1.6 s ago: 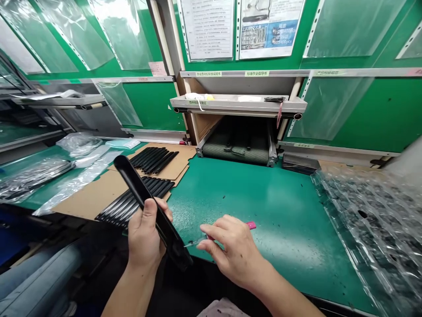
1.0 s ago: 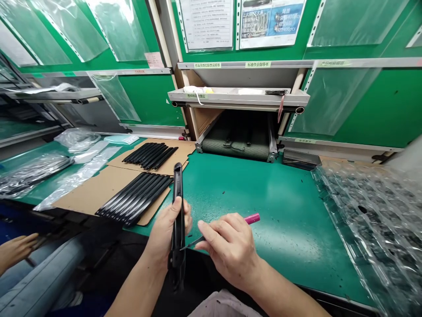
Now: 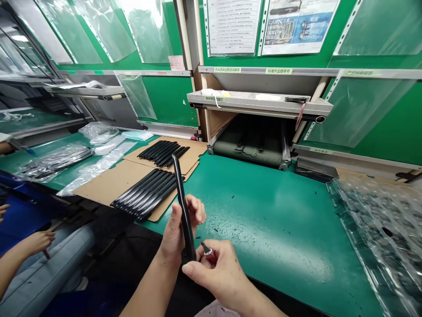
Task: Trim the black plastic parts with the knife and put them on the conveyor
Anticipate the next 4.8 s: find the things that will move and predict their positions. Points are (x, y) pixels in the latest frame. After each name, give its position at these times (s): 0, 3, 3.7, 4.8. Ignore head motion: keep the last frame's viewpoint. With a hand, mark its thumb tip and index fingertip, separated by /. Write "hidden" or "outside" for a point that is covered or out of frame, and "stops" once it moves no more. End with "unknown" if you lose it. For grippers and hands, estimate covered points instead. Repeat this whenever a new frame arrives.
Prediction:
pink-handled craft knife: (210, 254) hidden (222, 242) (232, 247)
long black plastic part: (185, 214) (187, 250) (194, 217) (190, 207)
left hand: (178, 201)/(196, 210) (149, 208)/(158, 216) (191, 214)/(204, 228) (193, 192)/(199, 201)

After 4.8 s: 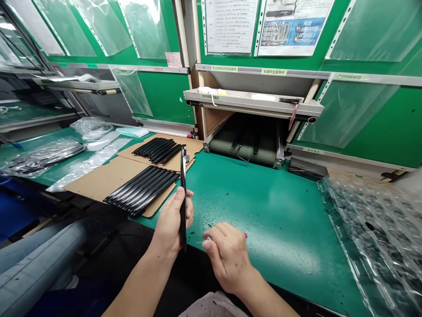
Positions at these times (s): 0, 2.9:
pink-handled craft knife: (223, 239) (227, 202)
long black plastic part: (183, 201) (206, 192)
left hand: (186, 186)/(192, 196) (195, 199)/(205, 200)
right hand: (203, 243)/(204, 245) (222, 187)/(215, 203)

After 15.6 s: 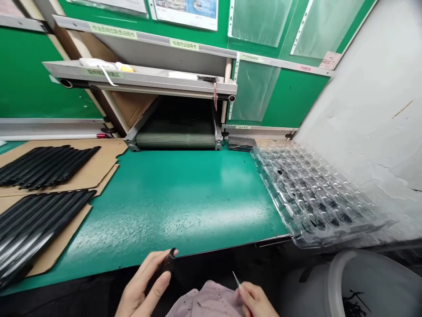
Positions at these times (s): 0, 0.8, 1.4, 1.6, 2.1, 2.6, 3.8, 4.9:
pink-handled craft knife: (247, 301) (187, 257) (185, 261) (183, 257) (177, 258) (180, 241) (171, 270) (167, 256)
long black plastic part: (160, 271) (146, 279) (145, 281) (139, 277) (114, 279) (134, 270) (122, 241) (114, 229)
left hand: (170, 274)/(174, 256) (147, 284)/(161, 260) (150, 284)/(159, 259) (156, 280)/(153, 261) (133, 269)/(125, 257) (149, 272)/(148, 254) (112, 229)/(133, 220) (126, 215)/(130, 220)
right hand: (239, 283)/(237, 300) (166, 268)/(153, 257) (165, 269)/(149, 262) (167, 253)/(147, 252) (160, 264)/(136, 255) (144, 263)/(146, 251) (138, 275)/(138, 267) outside/(154, 279)

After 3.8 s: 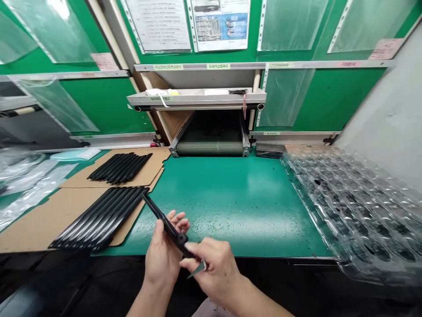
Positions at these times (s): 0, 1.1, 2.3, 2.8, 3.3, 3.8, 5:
pink-handled craft knife: (208, 262) (203, 249) (200, 254) (200, 246) (210, 232) (216, 229) (204, 247)
long black plastic part: (170, 230) (166, 219) (172, 228) (160, 230) (119, 255) (134, 250) (166, 236)
left hand: (163, 219)/(176, 214) (174, 208)/(176, 213) (166, 209)/(178, 217) (167, 212)/(168, 230) (158, 224)/(156, 236) (160, 230)/(157, 242) (160, 209)/(172, 227)
right hand: (183, 260)/(182, 254) (160, 298)/(193, 267) (180, 266)/(183, 256) (182, 249)/(183, 253) (201, 222)/(195, 217) (207, 219)/(205, 212) (192, 248)/(187, 243)

